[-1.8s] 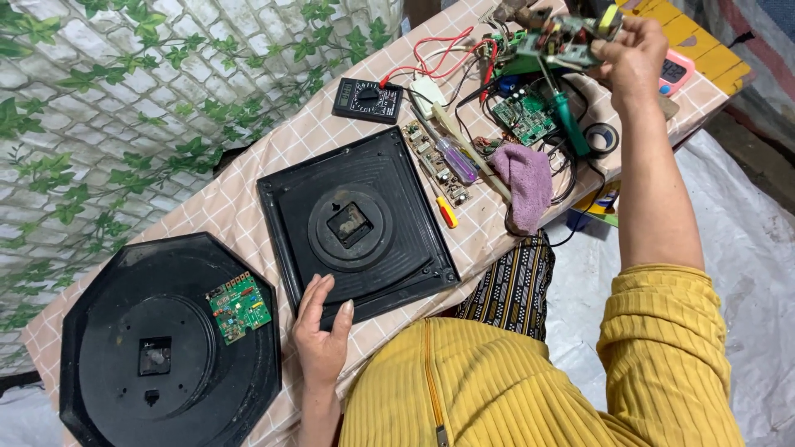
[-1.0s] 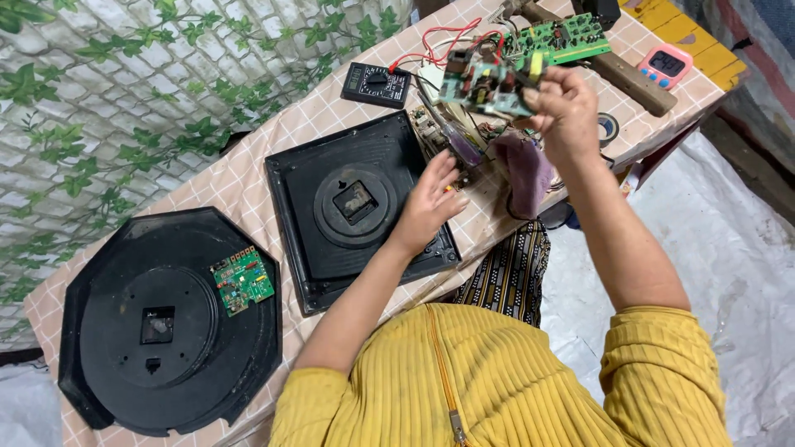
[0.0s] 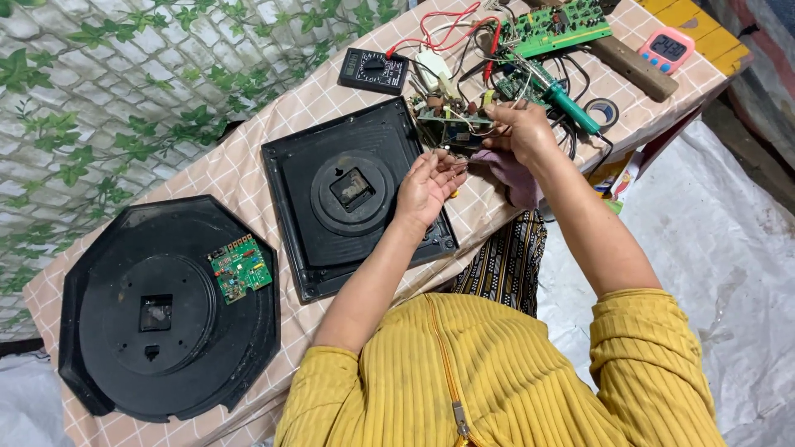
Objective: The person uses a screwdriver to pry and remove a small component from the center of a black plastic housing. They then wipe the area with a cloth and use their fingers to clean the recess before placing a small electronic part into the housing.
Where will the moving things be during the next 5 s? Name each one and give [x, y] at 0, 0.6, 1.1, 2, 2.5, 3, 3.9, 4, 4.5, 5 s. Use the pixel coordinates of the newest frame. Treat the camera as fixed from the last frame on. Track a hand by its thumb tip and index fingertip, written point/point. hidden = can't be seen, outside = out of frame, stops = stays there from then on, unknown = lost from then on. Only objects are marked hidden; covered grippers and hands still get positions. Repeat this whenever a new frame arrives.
purple cloth: [514, 178] [503, 158] [496, 158] [364, 237] [307, 236] [378, 177] [330, 220] [305, 233] [317, 212] [348, 223]
left hand: [435, 154]/[442, 152] [428, 165]/[438, 150] [431, 195]/[448, 179] [345, 212]/[350, 218] [291, 221]/[282, 211] [386, 204]/[387, 184] [340, 241]/[336, 232] [308, 238]/[306, 232] [315, 197]/[311, 182] [360, 210]/[352, 203]
right hand: [486, 104]/[494, 109] [511, 193]/[510, 164] [504, 181]/[507, 174] [438, 260]/[427, 245] [410, 215]/[404, 203] [451, 205]/[455, 198] [406, 252]/[399, 224] [402, 249]/[393, 214] [388, 247]/[384, 207] [387, 246]/[383, 206]

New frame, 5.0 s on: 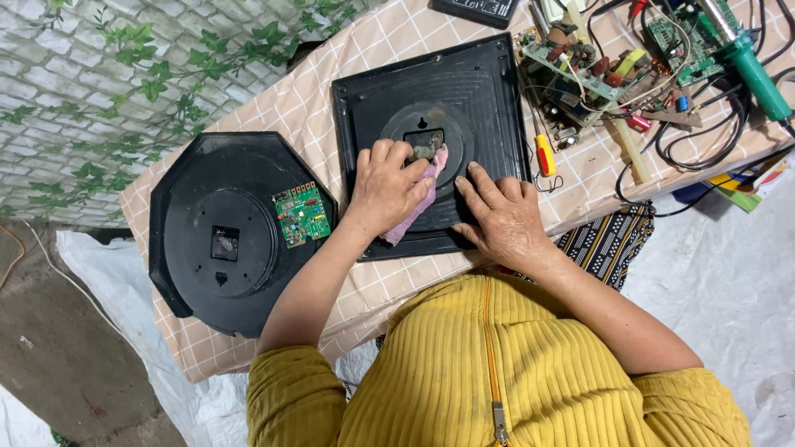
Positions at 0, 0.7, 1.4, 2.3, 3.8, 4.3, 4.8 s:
purple cloth: [416, 202] [411, 214] [400, 230] [378, 191] [371, 205] [384, 232] [380, 215]
left hand: [431, 180]/[423, 169] [430, 185]/[438, 169] [433, 182]/[441, 168] [364, 149]/[372, 144] [367, 162]/[376, 156] [406, 177]/[411, 173] [397, 170]/[401, 171]

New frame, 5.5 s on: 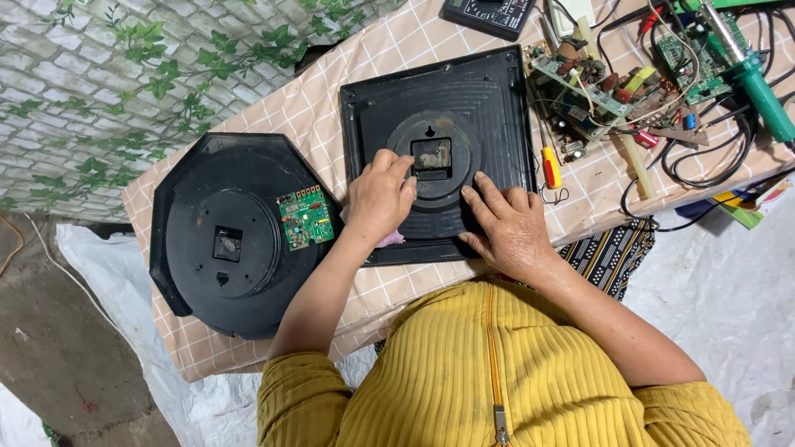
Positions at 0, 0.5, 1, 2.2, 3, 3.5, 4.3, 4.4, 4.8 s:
purple cloth: [390, 237] [384, 235] [375, 231] [368, 208] [363, 234] [348, 233] [364, 322] [372, 328] [375, 327]
square black plastic clock housing: [432, 159] [432, 159] [432, 159] [432, 159] [431, 158] [435, 157] [431, 195] stops
left hand: [413, 182]/[412, 162] [414, 174]/[417, 161] [419, 170]/[416, 159] [444, 176]/[436, 181] [369, 177]/[345, 159] [362, 173]/[351, 170] [382, 251]/[367, 198] [389, 265]/[368, 203] [384, 257]/[358, 202]
right hand: [462, 233]/[465, 188] [462, 234]/[465, 189] [461, 233]/[464, 188] [461, 232]/[465, 187] [475, 218]/[485, 179] [478, 221]/[484, 185] [499, 233]/[502, 186] [500, 232]/[503, 187] [504, 220]/[494, 187]

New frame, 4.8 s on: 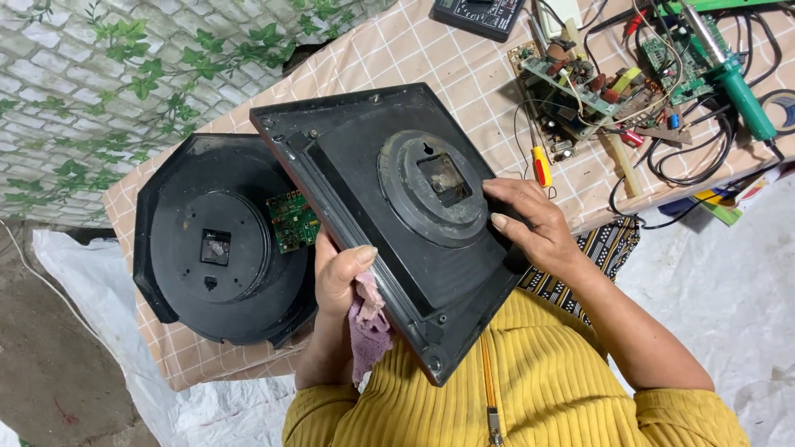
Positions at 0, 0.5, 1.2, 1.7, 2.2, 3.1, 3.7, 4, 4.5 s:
left hand: [376, 256]/[349, 201] [377, 273]/[350, 210] [389, 273]/[361, 209] [370, 258]/[346, 209] [375, 271]/[340, 212] [367, 257]/[340, 211] [383, 271]/[347, 211] [382, 269]/[348, 212] [344, 248]/[329, 211]
right hand: [495, 218]/[485, 185] [481, 190]/[479, 175] [480, 183]/[475, 173] [467, 187]/[464, 169] [485, 212]/[474, 191] [483, 215]/[467, 199] [473, 191]/[470, 175] [479, 177]/[476, 161] [454, 188]/[457, 169]

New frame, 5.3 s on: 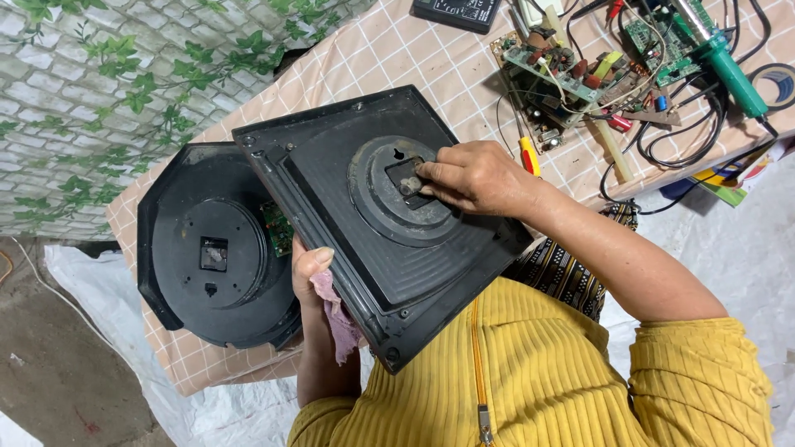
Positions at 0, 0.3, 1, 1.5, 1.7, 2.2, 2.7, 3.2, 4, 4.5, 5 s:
purple cloth: [337, 317] [331, 311] [323, 288] [320, 278] [321, 279] [320, 278] [320, 271] [316, 263] [314, 261] [318, 267] [319, 270]
square black plastic clock housing: [394, 199] [398, 196] [406, 187] [408, 184] [412, 185] [416, 186] [416, 188] [413, 186] [410, 184] stops
left hand: [327, 250]/[321, 214] [320, 252]/[324, 231] [333, 243]/[328, 198] [329, 237]/[326, 189] [334, 239]/[330, 190] [338, 239]/[328, 193] [337, 234]/[322, 201] [336, 229]/[323, 198] [334, 228]/[326, 197] [333, 221]/[326, 194] [331, 223]/[330, 201]
right hand: [422, 186]/[419, 173] [407, 198]/[411, 171] [402, 203]/[410, 171] [406, 200]/[406, 177] [424, 224]/[418, 207] [433, 243]/[418, 210] [432, 241]/[428, 223] [426, 209]/[426, 202] [412, 194]/[405, 153] [407, 190]/[411, 145] [459, 211]/[455, 167]

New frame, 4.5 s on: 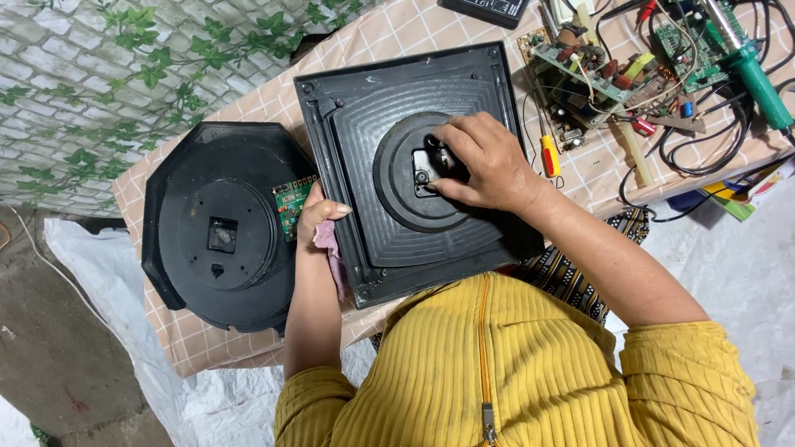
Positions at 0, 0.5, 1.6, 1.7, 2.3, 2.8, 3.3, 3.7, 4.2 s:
purple cloth: [330, 251] [330, 254] [348, 272] [348, 272] [345, 276] [349, 289] [350, 294] [390, 248] hidden
left hand: [348, 206]/[343, 178] [344, 208]/[344, 186] [362, 194]/[357, 161] [364, 196]/[363, 160] [350, 196]/[347, 162] [342, 189]/[336, 160] [332, 186]/[327, 171] [301, 181]/[352, 156] [357, 215]/[347, 165]
right hand: [428, 178]/[437, 131] [477, 202]/[477, 158] [486, 215]/[488, 173] [486, 214]/[489, 172] [484, 226]/[487, 185] [351, 300]/[337, 258] [350, 299]/[328, 263] [457, 231]/[423, 165] [593, 140]/[581, 128]

